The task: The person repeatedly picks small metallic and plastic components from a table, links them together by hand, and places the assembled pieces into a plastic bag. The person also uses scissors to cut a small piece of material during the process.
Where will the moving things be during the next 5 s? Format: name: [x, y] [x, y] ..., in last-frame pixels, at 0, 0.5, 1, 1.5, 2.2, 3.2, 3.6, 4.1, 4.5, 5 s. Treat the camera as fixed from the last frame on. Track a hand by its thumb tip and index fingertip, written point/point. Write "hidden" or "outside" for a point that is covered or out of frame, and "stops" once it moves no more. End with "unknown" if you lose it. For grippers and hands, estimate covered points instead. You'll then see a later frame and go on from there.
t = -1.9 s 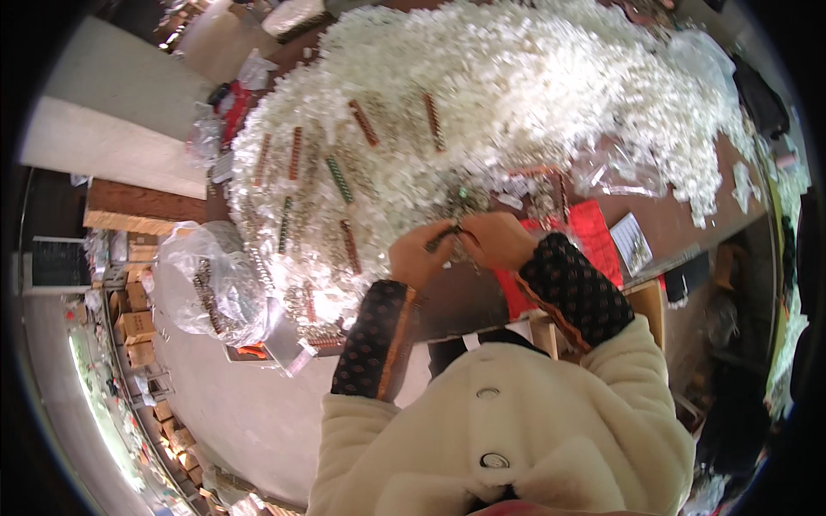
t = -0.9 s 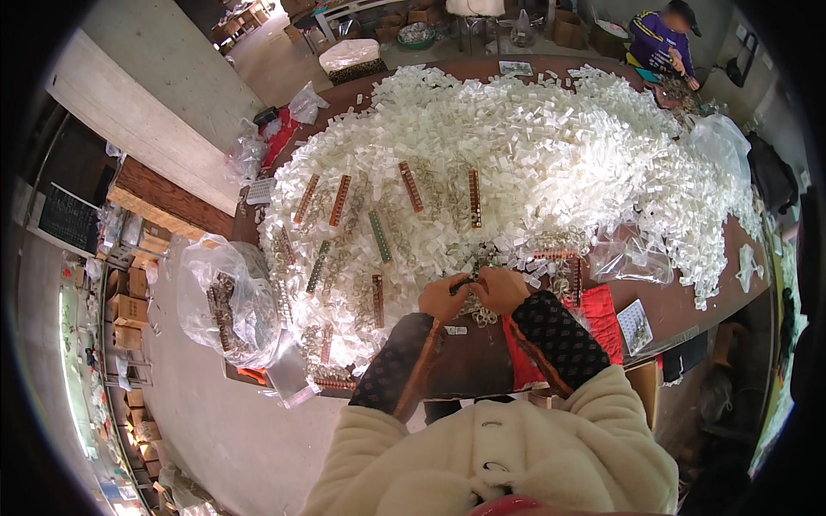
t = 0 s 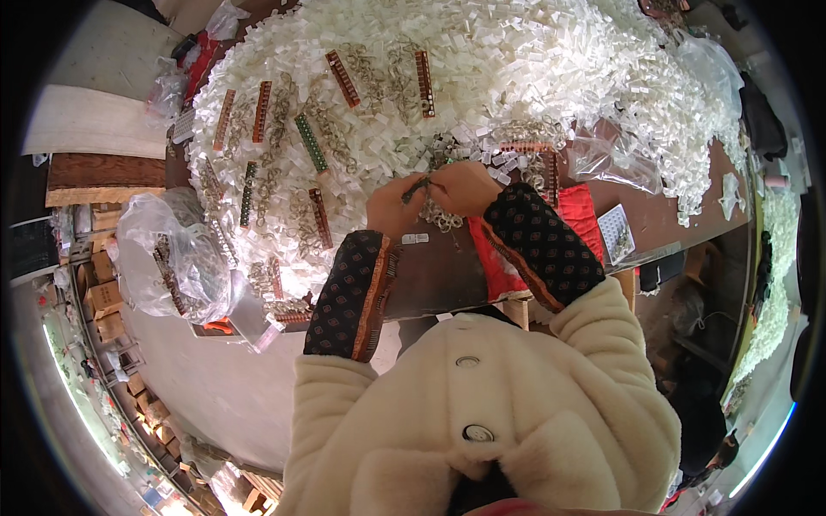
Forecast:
left hand: [421, 189]/[419, 175] [419, 190]/[418, 174] [416, 191]/[416, 172] [415, 194]/[414, 169] [410, 195]/[408, 175] [411, 197]/[413, 178] [412, 195]/[418, 178] [416, 197]/[412, 175] [428, 207]/[424, 177] [413, 197]/[408, 168]

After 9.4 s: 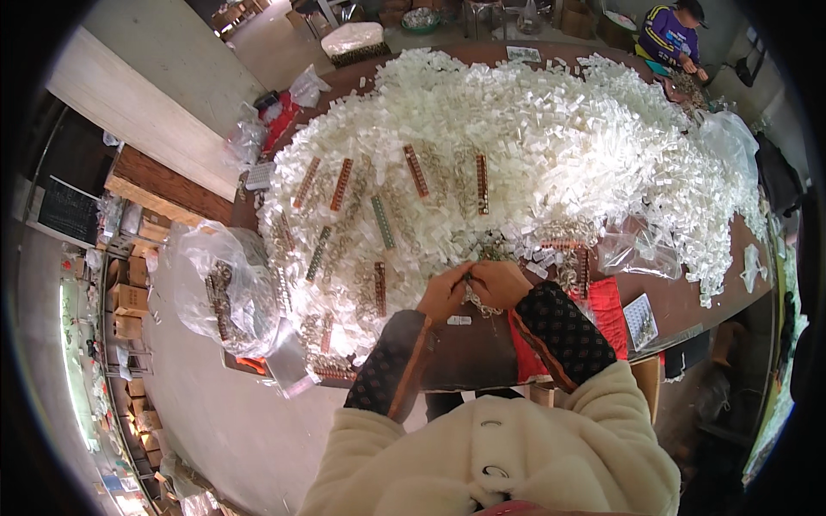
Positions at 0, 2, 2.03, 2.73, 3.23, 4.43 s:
brown strip with metal key rings: [463, 279] [463, 286] [463, 286] [464, 287] [460, 279] [392, 338]
left hand: [461, 284]/[469, 262] [464, 287]/[461, 293] [463, 287]/[460, 293] [459, 293]/[462, 299] [456, 285]/[455, 292] [456, 382]/[458, 380]
right hand: [473, 281]/[475, 276] [472, 290]/[477, 289] [472, 290]/[477, 289] [473, 292]/[480, 292] [467, 282]/[475, 285] [582, 282]/[590, 282]

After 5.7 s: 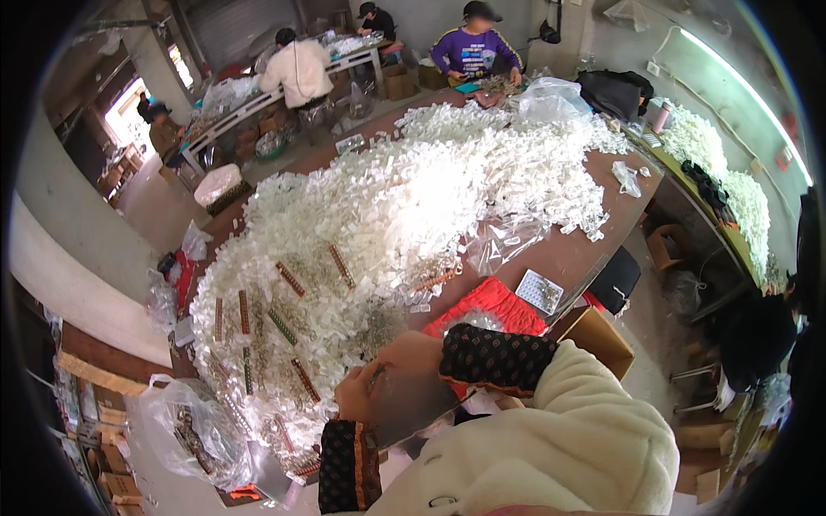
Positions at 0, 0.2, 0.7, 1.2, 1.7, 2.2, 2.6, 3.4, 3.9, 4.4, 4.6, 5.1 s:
brown strip with metal key rings: [377, 375] [376, 381] [390, 373] [399, 360] [368, 366] [366, 358] [367, 360] [365, 350] [368, 349] [368, 350] [366, 350] [358, 354]
left hand: [380, 376]/[377, 364] [381, 379]/[379, 369] [394, 373]/[391, 355] [397, 365]/[395, 352] [375, 364]/[373, 350] [371, 357]/[369, 345] [372, 357]/[370, 347] [368, 351]/[363, 338] [368, 350]/[363, 337] [370, 353]/[365, 337] [367, 353]/[363, 337] [361, 355]/[357, 337]
right hand: [390, 369]/[382, 368] [391, 372]/[386, 368] [398, 369]/[392, 364] [442, 373]/[443, 362] [383, 364]/[387, 359] [381, 356]/[386, 351] [380, 358]/[389, 356] [373, 349]/[377, 346] [375, 348]/[384, 344] [374, 355]/[378, 350] [374, 354]/[378, 349] [369, 351]/[369, 346]

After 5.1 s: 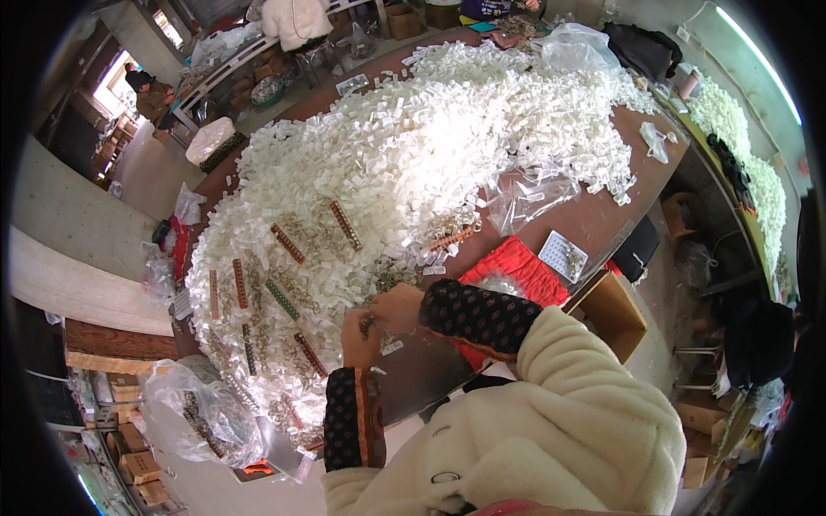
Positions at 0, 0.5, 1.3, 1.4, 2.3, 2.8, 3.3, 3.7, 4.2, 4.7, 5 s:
brown strip with metal key rings: [366, 324] [364, 330] [376, 314] [377, 313] [379, 312] [375, 314] [369, 312] [362, 321] [371, 318] stops

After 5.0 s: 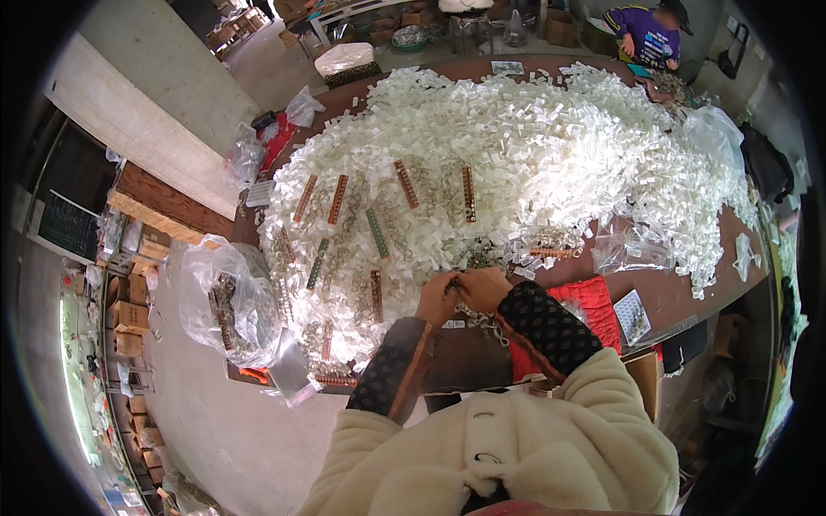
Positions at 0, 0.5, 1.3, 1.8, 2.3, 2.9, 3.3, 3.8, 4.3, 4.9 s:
left hand: [454, 289]/[456, 273] [454, 289]/[455, 271] [450, 288]/[458, 265] [450, 288]/[456, 260] [452, 286]/[455, 269] [455, 290]/[459, 272] [460, 291]/[461, 274] [425, 205]/[431, 188] [413, 168]/[420, 151] [409, 319]/[411, 300]
right hand: [460, 290]/[463, 287] [462, 292]/[469, 290] [459, 289]/[463, 285] [461, 289]/[463, 286] [462, 284]/[467, 283] [463, 289]/[468, 290] [466, 290]/[471, 293] [464, 282]/[477, 287] [496, 249]/[498, 249] [318, 142]/[299, 115]

